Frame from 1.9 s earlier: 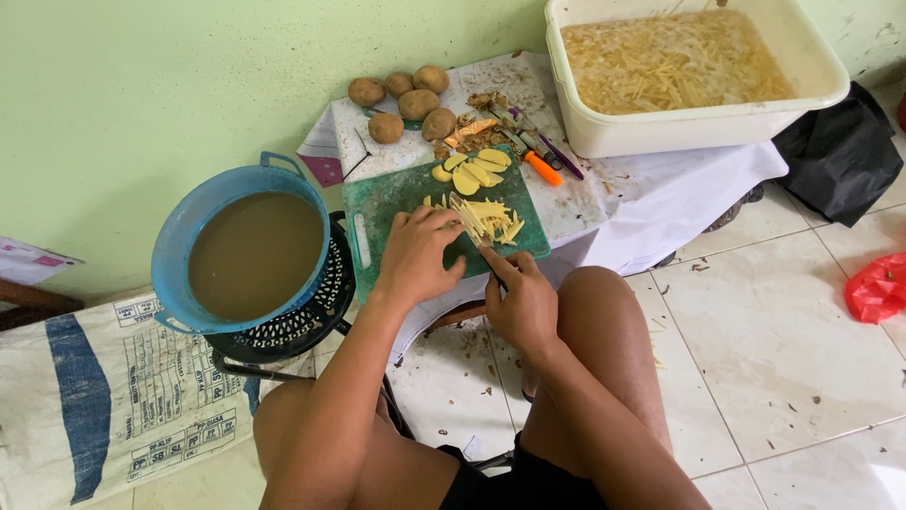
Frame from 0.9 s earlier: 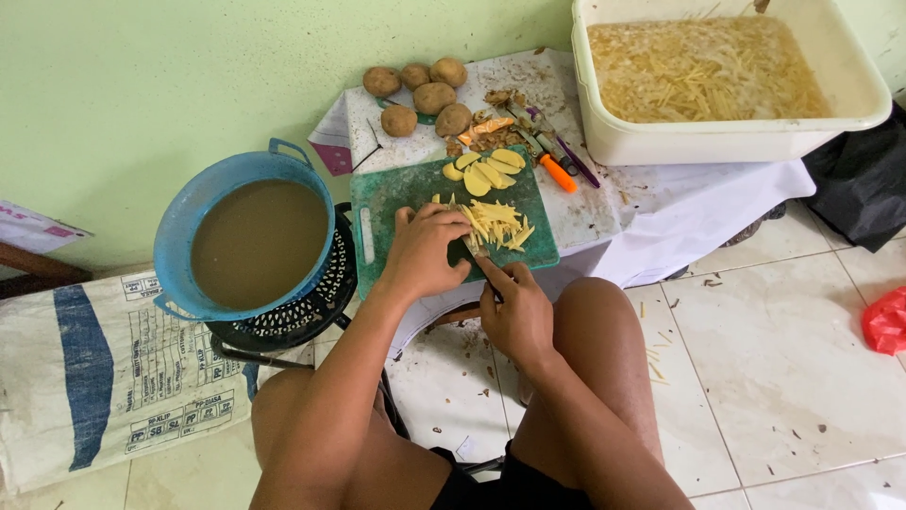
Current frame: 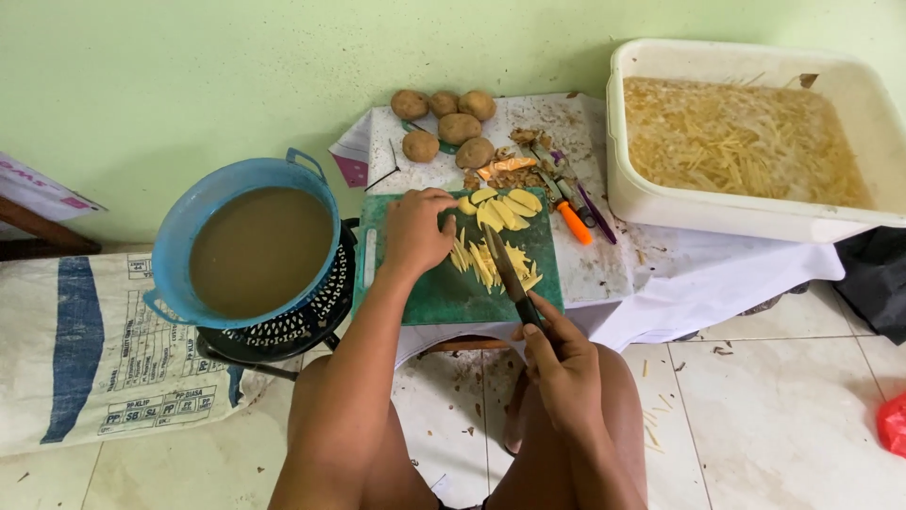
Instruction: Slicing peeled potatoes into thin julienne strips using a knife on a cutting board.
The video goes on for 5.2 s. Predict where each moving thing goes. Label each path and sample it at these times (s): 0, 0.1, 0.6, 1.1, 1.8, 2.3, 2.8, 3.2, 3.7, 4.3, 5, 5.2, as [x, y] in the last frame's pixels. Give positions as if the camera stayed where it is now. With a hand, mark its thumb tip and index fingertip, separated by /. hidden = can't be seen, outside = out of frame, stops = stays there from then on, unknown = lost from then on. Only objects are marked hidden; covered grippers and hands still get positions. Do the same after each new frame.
black-handled kitchen knife: [512, 283] [517, 279] [525, 276] [521, 278] [519, 277] [526, 271] [524, 271] [514, 274] [457, 306] [445, 308] stops
small peeled potato slice: [466, 205] [466, 205] hidden hidden hidden [461, 205] [461, 205] [441, 218] [420, 271] stops
left hand: [455, 218]/[458, 206] [457, 215]/[457, 203] [474, 206]/[491, 196] [498, 236]/[489, 192] [492, 245]/[487, 247] [471, 221]/[469, 220] [463, 210]/[465, 199] [447, 212]/[451, 215] [416, 271]/[417, 263] [423, 272]/[421, 272] stops
right hand: [531, 329]/[530, 294] [538, 329]/[536, 293] [538, 323]/[540, 288] [533, 323]/[537, 288] [530, 322]/[534, 286] [536, 320]/[544, 284] [534, 317]/[541, 283] [525, 317]/[529, 283] [471, 345]/[467, 310] [457, 345]/[447, 307] stops

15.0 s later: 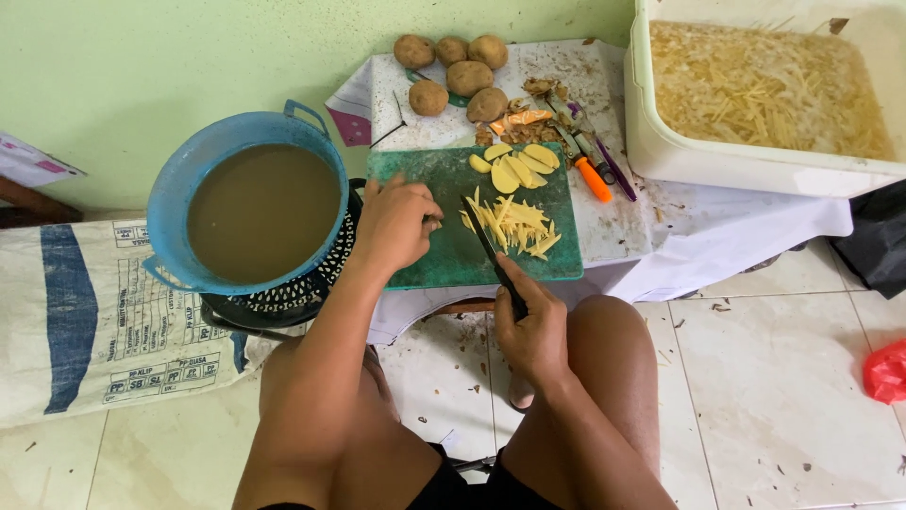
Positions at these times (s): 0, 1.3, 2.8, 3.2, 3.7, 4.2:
black-handled kitchen knife: [494, 256] [452, 269] stops
left hand: [435, 221]/[436, 224] [429, 243]/[429, 238] [428, 243]/[427, 240] stops
right hand: [507, 292]/[499, 255] [465, 311]/[453, 273] stops

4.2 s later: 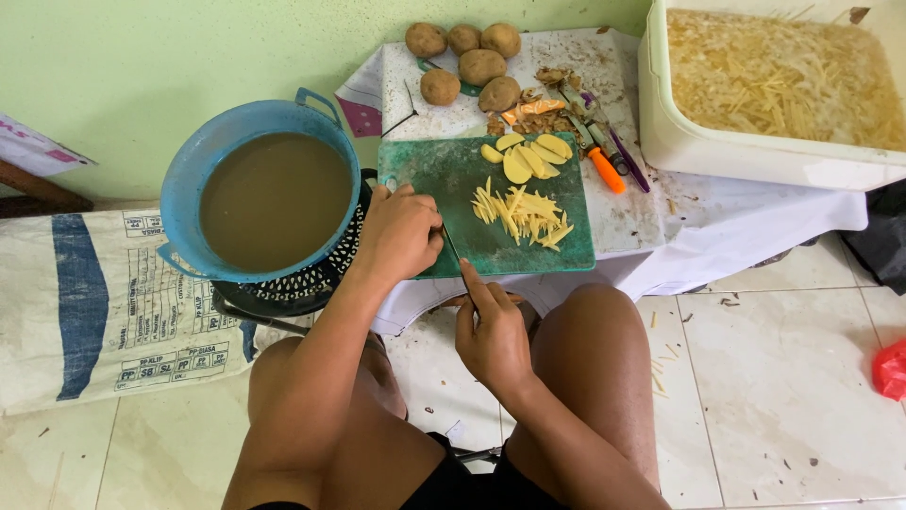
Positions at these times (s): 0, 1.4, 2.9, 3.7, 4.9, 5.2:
black-handled kitchen knife: [460, 262] [468, 256] [471, 260] [512, 246] [510, 251] [534, 229]
left hand: [438, 235]/[435, 233] [435, 235]/[433, 238] [433, 227]/[428, 225] [453, 214]/[468, 209] [493, 250]/[512, 209] [468, 180]/[486, 154]
right hand: [472, 303]/[462, 265] [479, 298]/[469, 258] [482, 304]/[474, 264] [524, 285]/[513, 253] [523, 283]/[511, 250] [544, 277]/[546, 243]

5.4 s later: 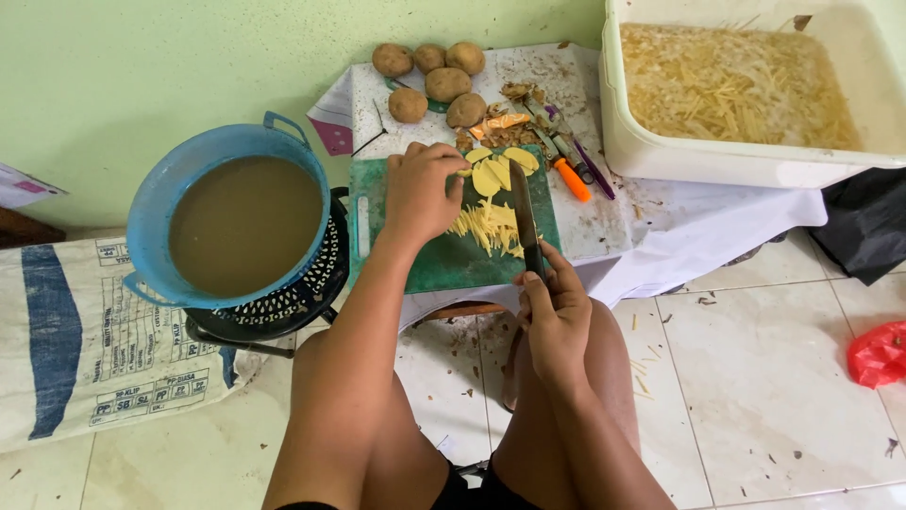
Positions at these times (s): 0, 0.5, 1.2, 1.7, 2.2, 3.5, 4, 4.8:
black-handled kitchen knife: [528, 234] [534, 230] [481, 254] [448, 272] [455, 271] [446, 272] stops
peeled potato slice: hidden hidden [431, 197] [417, 236] [422, 244] stops
left hand: [456, 182]/[468, 171] [481, 182]/[486, 179] [427, 202]/[423, 214] [409, 236]/[410, 233] [416, 240]/[408, 231] [419, 255]/[418, 253] [420, 253]/[421, 252] [415, 249]/[416, 252]
right hand: [534, 277]/[539, 244] [541, 276]/[546, 242] [497, 289]/[498, 257] [462, 306]/[459, 274] [470, 303]/[464, 274] [463, 309]/[449, 274] stops

